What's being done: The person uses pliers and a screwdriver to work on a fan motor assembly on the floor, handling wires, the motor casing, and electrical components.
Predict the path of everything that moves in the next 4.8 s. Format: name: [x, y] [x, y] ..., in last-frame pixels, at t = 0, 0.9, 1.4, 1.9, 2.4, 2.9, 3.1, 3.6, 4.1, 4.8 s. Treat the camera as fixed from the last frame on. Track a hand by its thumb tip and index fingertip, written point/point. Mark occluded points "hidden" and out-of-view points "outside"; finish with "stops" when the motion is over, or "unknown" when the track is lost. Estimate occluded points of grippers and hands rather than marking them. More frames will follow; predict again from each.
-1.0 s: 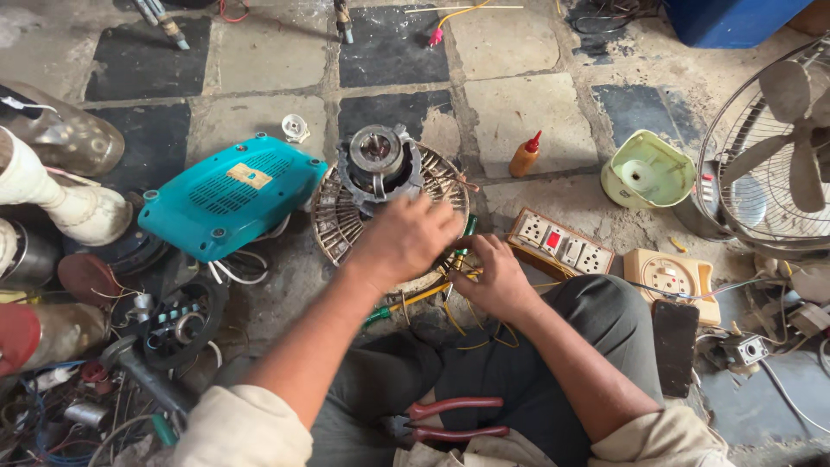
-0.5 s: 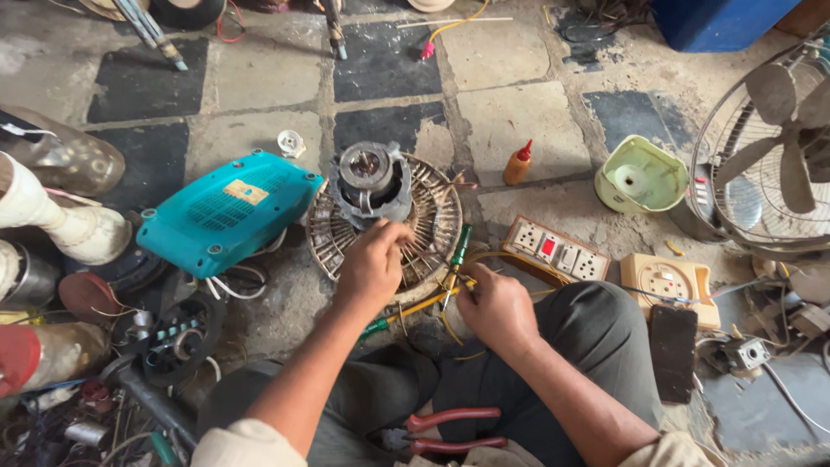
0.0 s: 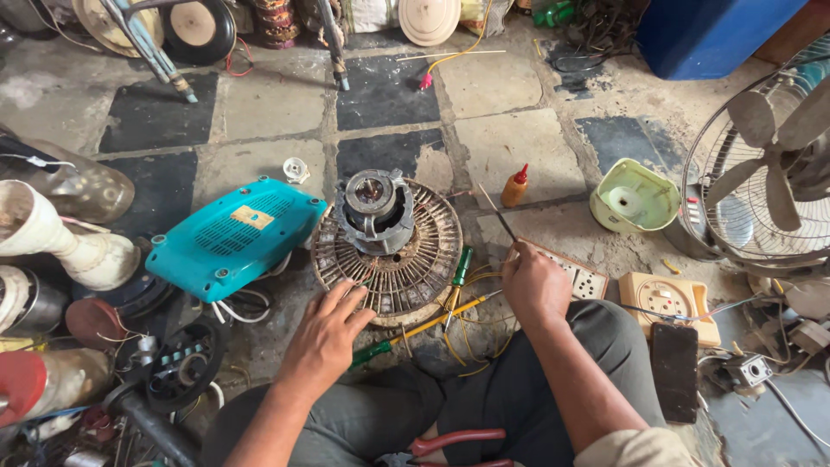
short metal pin: hidden hidden hidden hidden [315, 284] [326, 285] [323, 284] [300, 281] [305, 264] [331, 259]
left hand: [353, 327]/[367, 311] [409, 365]/[412, 351] [416, 345]/[392, 344] [314, 366]/[307, 368] [329, 287]/[320, 287] [334, 283]/[316, 280] [331, 284]/[317, 280] [313, 277]/[300, 271] [320, 257]/[306, 249] [352, 256]/[348, 262]
right hand: [513, 260]/[517, 245] [475, 285]/[480, 263] [477, 301]/[465, 294] [464, 290]/[469, 263] [417, 266]/[439, 207] [355, 235]/[385, 174] [358, 231]/[402, 176] [344, 232]/[392, 174] [338, 195]/[370, 181] [348, 195]/[368, 180]

